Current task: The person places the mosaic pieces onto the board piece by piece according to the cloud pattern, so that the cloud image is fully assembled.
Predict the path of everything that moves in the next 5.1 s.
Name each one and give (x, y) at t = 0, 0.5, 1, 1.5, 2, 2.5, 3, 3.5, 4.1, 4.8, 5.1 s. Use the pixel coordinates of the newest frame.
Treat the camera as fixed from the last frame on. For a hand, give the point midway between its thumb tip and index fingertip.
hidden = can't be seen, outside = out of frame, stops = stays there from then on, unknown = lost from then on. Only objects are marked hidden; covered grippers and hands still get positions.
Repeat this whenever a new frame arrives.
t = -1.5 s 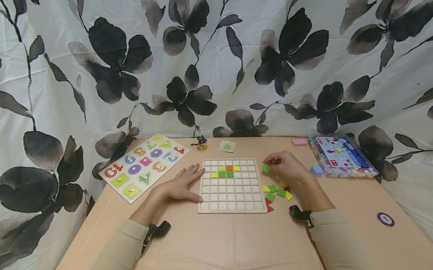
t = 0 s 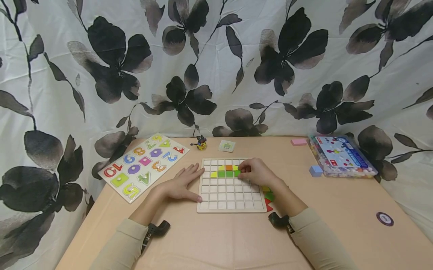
yellow quarter-circle tile: (282, 183) (282, 183) (282, 183) (282, 183) (282, 183) (282, 183) (280, 181) (274, 178) (264, 173) (246, 171) (244, 173)
right hand: (237, 175) (237, 174) (243, 165) (259, 164) (273, 171) (279, 181) (279, 184) (273, 180) (263, 173) (245, 170) (243, 173)

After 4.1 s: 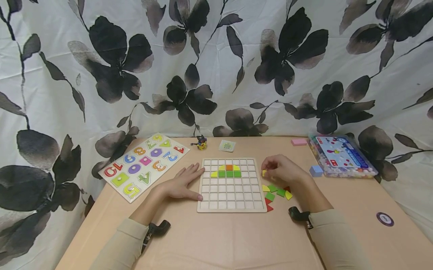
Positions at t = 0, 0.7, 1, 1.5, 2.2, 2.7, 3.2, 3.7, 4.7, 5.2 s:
yellow quarter-circle tile: (264, 173) (247, 171) (244, 173) stops
yellow quarter-circle tile: (265, 188) (265, 188) (265, 188) (265, 188) (265, 188) (265, 188) (265, 188) (265, 187) (261, 178) (247, 173)
right hand: (263, 173) (245, 170) (243, 173) (242, 174) (248, 170) (259, 170) (263, 181) (263, 188) (259, 179) (246, 174)

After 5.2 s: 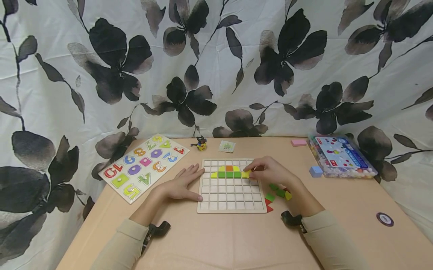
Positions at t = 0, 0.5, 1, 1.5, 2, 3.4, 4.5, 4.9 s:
yellow quarter-circle tile: (247, 174) (235, 174) (221, 175) (212, 178) stops
right hand: (246, 174) (232, 174) (219, 175) (211, 180) (212, 183) (239, 168) (271, 184) (270, 188)

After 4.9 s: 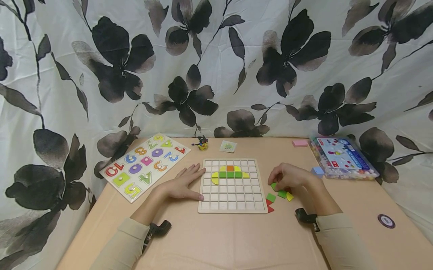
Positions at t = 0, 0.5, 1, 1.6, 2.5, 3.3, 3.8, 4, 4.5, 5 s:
green square tile: (274, 186) (274, 183) (261, 173) (240, 167) (226, 177) (222, 180) stops
right hand: (272, 189) (272, 184) (261, 172) (240, 168) (225, 179) (223, 183) (225, 177) (231, 175) (249, 171) (269, 175)

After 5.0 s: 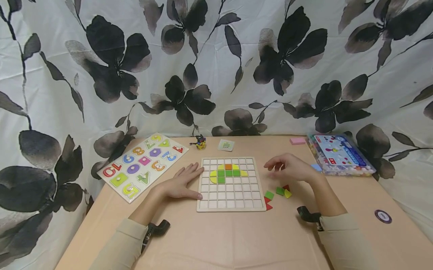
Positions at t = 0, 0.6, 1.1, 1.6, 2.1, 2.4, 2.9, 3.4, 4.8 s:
green square tile: (280, 191) (280, 191) (278, 191) (275, 187) (265, 175) (259, 174) (239, 174) (229, 177) (229, 180)
right hand: (267, 173) (278, 190) (279, 192) (275, 187) (265, 174) (259, 172) (239, 172) (229, 178) (245, 173)

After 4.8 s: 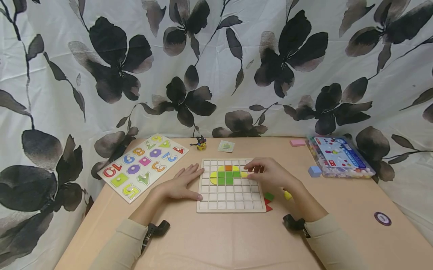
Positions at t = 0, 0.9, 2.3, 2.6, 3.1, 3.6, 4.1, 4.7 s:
green square tile: (269, 197) (269, 197) (266, 186) (263, 181) (251, 175) (239, 177) (237, 181) (237, 181)
right hand: (245, 174) (268, 197) (266, 187) (263, 183) (249, 177) (237, 179) (235, 182) (236, 182)

